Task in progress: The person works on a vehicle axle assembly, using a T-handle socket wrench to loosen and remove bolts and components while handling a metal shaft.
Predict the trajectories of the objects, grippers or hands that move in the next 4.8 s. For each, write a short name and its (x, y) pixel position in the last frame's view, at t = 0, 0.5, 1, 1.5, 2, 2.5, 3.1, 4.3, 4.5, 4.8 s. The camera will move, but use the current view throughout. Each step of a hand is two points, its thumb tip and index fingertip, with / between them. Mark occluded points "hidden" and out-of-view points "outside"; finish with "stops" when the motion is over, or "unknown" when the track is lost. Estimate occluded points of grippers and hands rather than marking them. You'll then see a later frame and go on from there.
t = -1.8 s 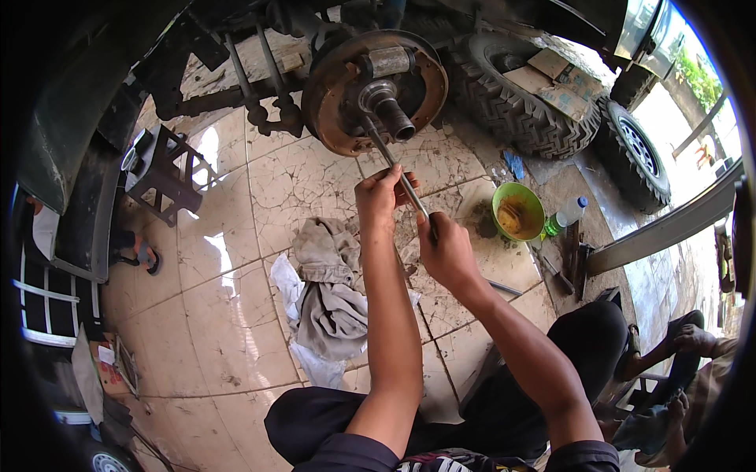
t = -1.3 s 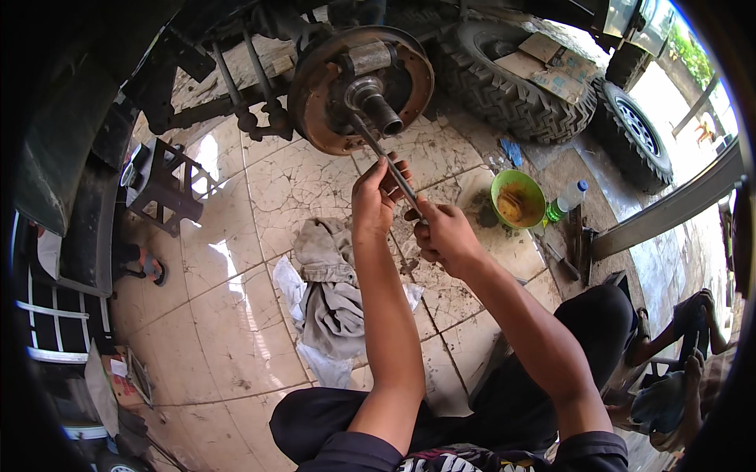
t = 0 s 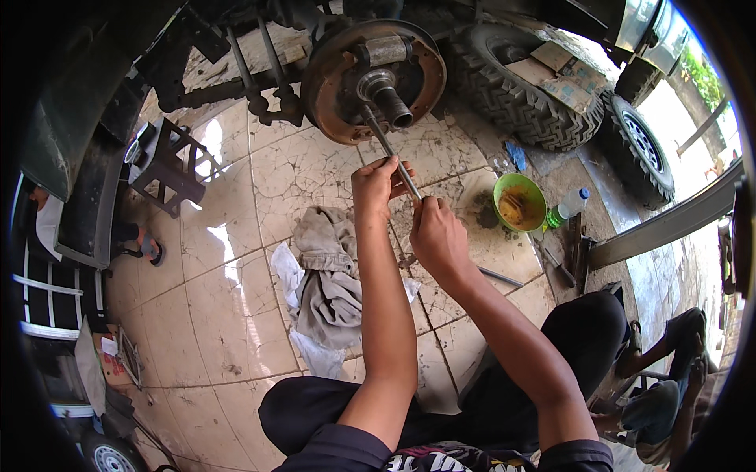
left hand: (394, 156)/(400, 158) (400, 155)/(407, 158) (395, 153)/(402, 158) (394, 150)/(404, 155) (391, 148)/(403, 152) (394, 133)/(404, 145) (390, 135)/(406, 146) (373, 134)/(390, 152) (378, 129)/(394, 147) (409, 178)/(409, 146)
right hand: (420, 206)/(429, 213) (415, 201)/(429, 217) (418, 197)/(426, 213) (415, 194)/(421, 207) (419, 198)/(421, 218) (410, 192)/(421, 207) (415, 188)/(407, 212) (405, 208)/(415, 221) (413, 198)/(413, 218) (427, 195)/(422, 213)

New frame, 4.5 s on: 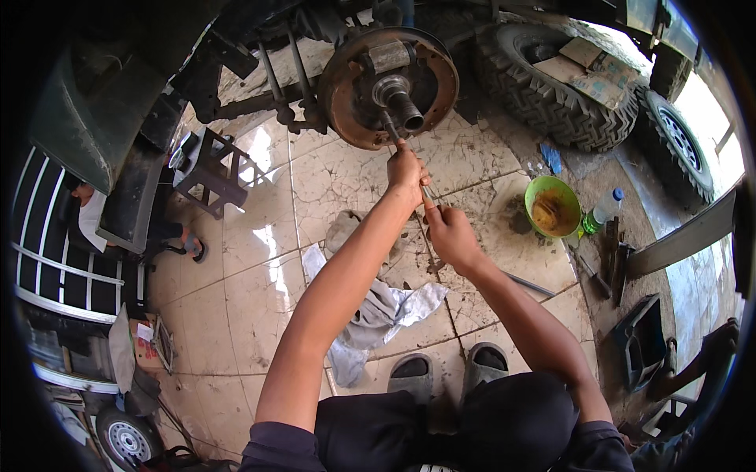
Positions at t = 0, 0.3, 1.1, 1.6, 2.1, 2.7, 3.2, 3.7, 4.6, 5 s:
long steel socket wrench shaft: (411, 168) (420, 170) (422, 172) (427, 173) (421, 172) (421, 172) (413, 170) (419, 165) (418, 162) (430, 209)
left hand: (399, 136)/(415, 153) (427, 182)/(425, 150) (432, 204)/(429, 196) (438, 206)/(435, 202) (438, 200)/(433, 199) (430, 204)/(424, 202) (441, 202)/(436, 197) (437, 192)/(438, 189) (423, 190)/(420, 186) (441, 234)/(447, 232)
right hand: (430, 202)/(432, 221) (446, 198)/(439, 216) (443, 234)/(464, 219) (441, 231)/(459, 240) (435, 243)/(449, 247) (426, 239)/(433, 242) (420, 240)/(431, 243) (433, 230)/(449, 223) (420, 224)/(435, 231) (437, 265)/(455, 281)

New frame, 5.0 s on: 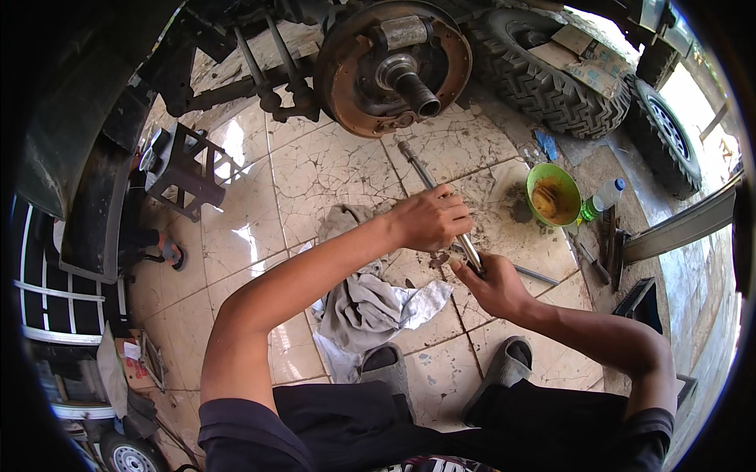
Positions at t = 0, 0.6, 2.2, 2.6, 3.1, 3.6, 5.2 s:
long steel socket wrench shaft: (441, 203) (472, 142) (476, 112) (478, 116) (482, 122) (476, 122) (469, 111)
left hand: (451, 230)/(459, 228) (467, 137)/(486, 113) (479, 102)/(486, 109) (482, 113)/(491, 118) (469, 128)/(465, 119) (510, 153)/(497, 147) (456, 98)/(484, 109)
right hand: (454, 266)/(471, 280) (509, 210)/(515, 217) (504, 169)/(515, 181) (522, 170)/(516, 173) (536, 165)/(509, 188) (533, 169)/(506, 197) (504, 167)/(511, 172)

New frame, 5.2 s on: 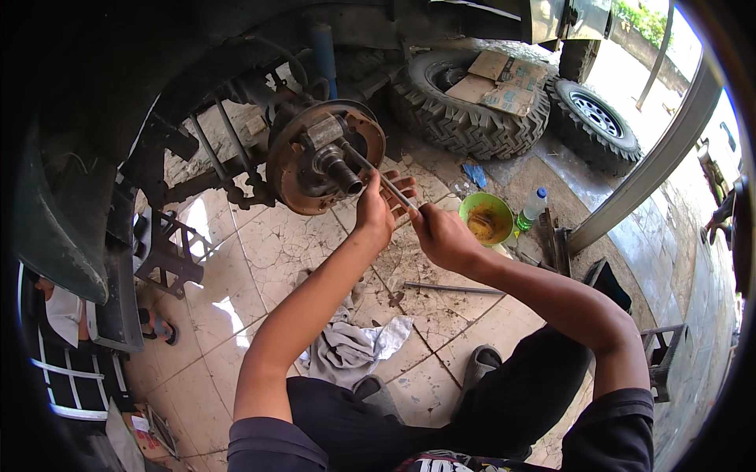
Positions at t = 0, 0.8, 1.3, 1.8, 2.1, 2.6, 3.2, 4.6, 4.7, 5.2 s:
left hand: (374, 170)/(398, 174) (350, 150)/(371, 154) (353, 154)/(372, 156) (352, 155)/(373, 157) (352, 150)/(372, 153) (349, 144)/(371, 151) (346, 152)/(368, 154) (357, 154)/(378, 148) (356, 152)/(375, 152) (353, 152)/(371, 158)
right hand: (416, 219)/(425, 220) (409, 210)/(430, 220) (407, 207)/(427, 220) (412, 214)/(432, 223) (414, 204)/(421, 232) (415, 199)/(412, 215) (415, 211)/(419, 231) (419, 198)/(422, 216) stops

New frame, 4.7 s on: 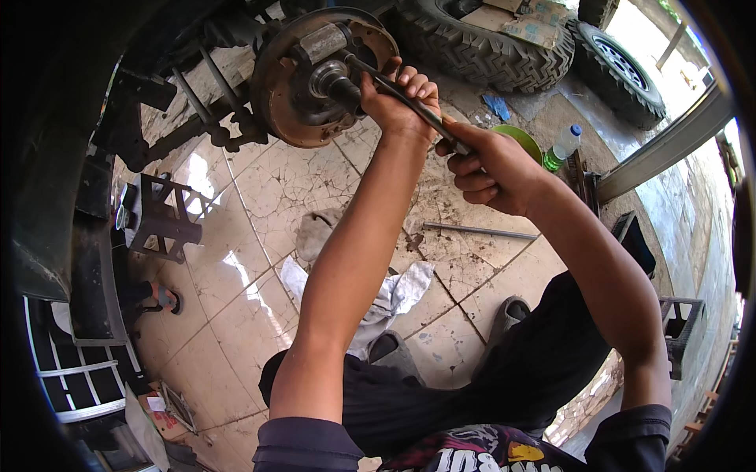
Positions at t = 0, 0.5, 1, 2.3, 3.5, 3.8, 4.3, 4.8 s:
long steel socket wrench shaft: (404, 98) (408, 97) (402, 100) (403, 101) (398, 119) (408, 113) (413, 94) (402, 113)
left hand: (367, 67)/(393, 63) (363, 68)/(387, 73) (355, 67)/(384, 71) (368, 65)/(407, 75) (424, 145)/(407, 143) (421, 139)/(416, 139) (391, 115)/(404, 100) (392, 101)/(413, 87)
right hand: (453, 121)/(447, 151) (457, 119)/(452, 155) (447, 126)/(448, 153) (436, 148)/(451, 147) (482, 126)/(489, 117) (461, 186)/(484, 173) (473, 150)/(488, 146) (454, 146)/(448, 180)

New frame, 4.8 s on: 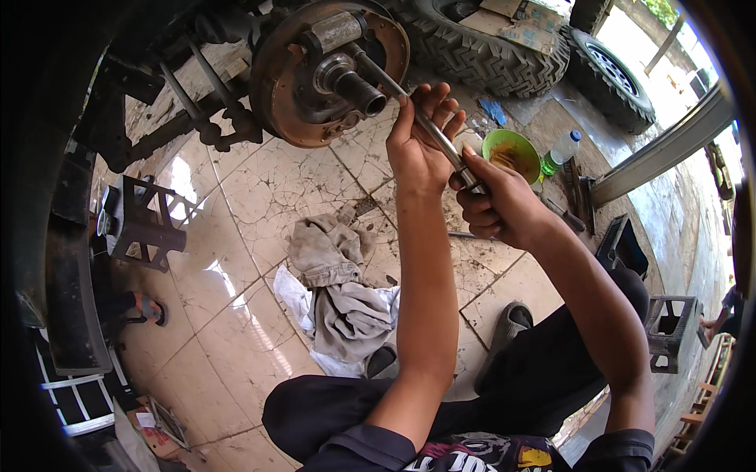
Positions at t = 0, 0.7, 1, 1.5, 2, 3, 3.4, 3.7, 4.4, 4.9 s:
long steel socket wrench shaft: (416, 113) (430, 122) (449, 115) (427, 101) (424, 101) (411, 245) (366, 245) (364, 239) (392, 246) (411, 215)
plain metal handle rod: (464, 235) (464, 235) (464, 235) (464, 235) (464, 235) (476, 236) (481, 233) (494, 248) (510, 260) (537, 225)
left hand: (403, 100)/(427, 86) (402, 96)/(438, 93) (417, 91)/(452, 91) (386, 71)/(418, 72) (390, 73)/(417, 69) (399, 221)/(408, 217) (349, 225)/(358, 225) (345, 220)/(355, 222) (375, 227)/(386, 217) (402, 205)/(426, 216)
right hand: (470, 150)/(463, 186) (481, 163)/(485, 208) (500, 170)/(507, 167) (470, 149)/(478, 133) (475, 124)/(460, 152) (461, 239)/(462, 227) (476, 241)/(470, 231) (488, 264)/(475, 251) (510, 271)/(492, 267) (526, 250)/(502, 247)

